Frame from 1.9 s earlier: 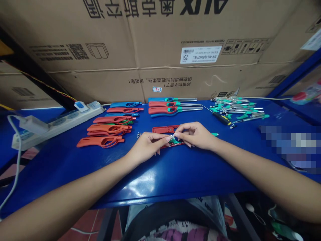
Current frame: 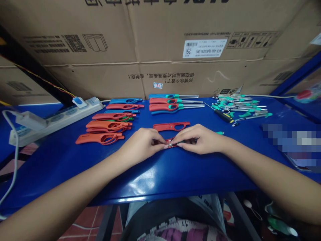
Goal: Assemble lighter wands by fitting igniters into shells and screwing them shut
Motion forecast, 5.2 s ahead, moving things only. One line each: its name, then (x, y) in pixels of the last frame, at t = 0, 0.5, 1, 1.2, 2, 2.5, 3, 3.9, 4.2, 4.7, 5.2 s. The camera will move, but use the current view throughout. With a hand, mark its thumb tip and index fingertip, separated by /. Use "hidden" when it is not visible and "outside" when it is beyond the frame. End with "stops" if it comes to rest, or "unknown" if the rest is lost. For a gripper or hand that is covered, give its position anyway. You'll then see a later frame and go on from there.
left hand: (168, 146)/(169, 146) (166, 145)/(168, 146) (166, 145)/(168, 146) (167, 146)/(167, 145) (165, 146)/(166, 144) (165, 144)/(168, 143) (165, 145)/(169, 143) (165, 144)/(167, 142) (170, 150)/(171, 139) (166, 145)/(172, 143) (167, 145)/(179, 143)
right hand: (180, 146)/(170, 146) (182, 147)/(170, 147) (182, 147)/(170, 145) (182, 147)/(171, 146) (181, 146)/(173, 140) (179, 145)/(173, 142) (180, 145)/(175, 145) (187, 142)/(183, 140) (185, 143)/(185, 141) (185, 142)/(184, 143) (186, 139)/(184, 141)

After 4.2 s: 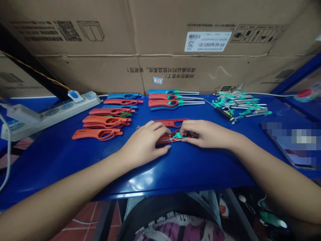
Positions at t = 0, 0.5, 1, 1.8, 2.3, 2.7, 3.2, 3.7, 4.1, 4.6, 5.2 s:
red shell cover half: (171, 123) (171, 123) (171, 123) (171, 123) (171, 123) (174, 122) (174, 129) (173, 136) stops
left hand: (169, 146)/(170, 136) (166, 142)/(171, 139) (166, 141)/(178, 140) (165, 142)/(179, 139) (166, 140)/(174, 135) (171, 138)/(177, 125) (165, 136)/(168, 127) (165, 143)/(167, 135) stops
right hand: (185, 139)/(184, 138) (184, 139)/(184, 139) (186, 136)/(183, 137) (180, 136)/(183, 138) (181, 128)/(179, 128) (184, 124)/(184, 124) (183, 135)/(179, 124) (183, 141)/(181, 132) stops

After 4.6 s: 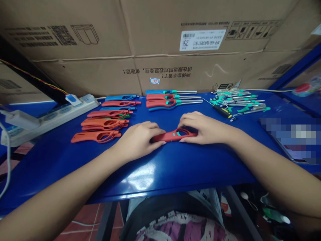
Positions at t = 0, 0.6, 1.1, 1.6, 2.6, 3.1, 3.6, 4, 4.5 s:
red lighter body with metal wand: (173, 139) (173, 139) (173, 139) (173, 139) (172, 139) (172, 135) (172, 133) (173, 137) (173, 131)
left hand: (164, 142)/(165, 136) (163, 143)/(165, 135) (163, 142)/(164, 135) (164, 142)/(166, 135) (164, 141)/(165, 135) (164, 138)/(164, 135) (167, 139)/(169, 126) (172, 143)/(170, 138) (166, 138)/(165, 133)
right hand: (181, 142)/(179, 132) (180, 143)/(179, 133) (181, 142)/(178, 133) (180, 140)/(178, 133) (180, 140)/(177, 133) (180, 136)/(181, 134) (180, 130)/(184, 133) (180, 136)/(175, 135) (186, 128)/(182, 128)

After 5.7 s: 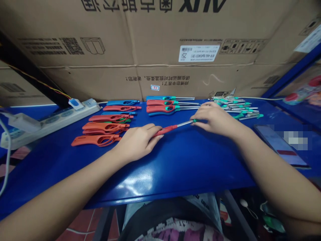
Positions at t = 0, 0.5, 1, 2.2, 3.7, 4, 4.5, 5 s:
red lighter body with metal wand: (164, 132) (164, 137) (165, 138) (177, 137) (185, 146) stops
red shell cover half: (163, 131) (164, 136) (164, 137) (176, 136) (184, 144) stops
green nozzle collar: (195, 121) (180, 132) (180, 133) (195, 130) hidden (202, 140) hidden hidden
black and yellow screwdriver: (217, 117) (217, 117) (217, 117) (216, 112) (175, 106) (187, 107) (186, 114) (185, 115)
tiny silver screw: hidden hidden hidden hidden (150, 120) (164, 125) (166, 134) (166, 136)
left hand: (161, 137)/(162, 131) (166, 141)/(162, 143) (168, 140)/(163, 147) (166, 147)/(166, 135) (173, 156)/(176, 144) (175, 154)/(178, 141) (170, 137)/(170, 136) (168, 138)/(169, 138)
right hand: (193, 123)/(191, 123) (182, 134)/(178, 132) (185, 132)/(178, 133) (210, 114)/(215, 116) (188, 96)/(185, 102) (199, 89)/(194, 102) (188, 103)/(192, 107) (186, 105)/(190, 108)

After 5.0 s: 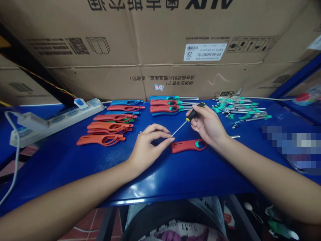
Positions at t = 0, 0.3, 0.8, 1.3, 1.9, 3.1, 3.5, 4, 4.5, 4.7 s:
black and yellow screwdriver: (192, 115) (193, 117) (201, 121) (200, 120) (197, 125) (196, 126) (200, 127) (202, 125) (200, 128) (195, 124)
tiny silver screw: (171, 137) (174, 145) (180, 150) (178, 146) hidden (182, 149) (182, 148) hidden hidden hidden
left hand: (173, 139)/(173, 139) (174, 147)/(175, 150) (179, 154)/(181, 155) (176, 154)/(180, 139) (175, 152)/(179, 144) (179, 157)/(185, 147) (180, 157)/(184, 149) stops
right hand: (191, 105)/(196, 108) (187, 112)/(189, 105) (182, 132)/(182, 103) (186, 127)/(193, 99) (182, 137)/(184, 107) (190, 125)/(180, 105) (187, 129)/(182, 110) (185, 130)/(185, 103) (187, 130)/(182, 108) (194, 119)/(180, 103)

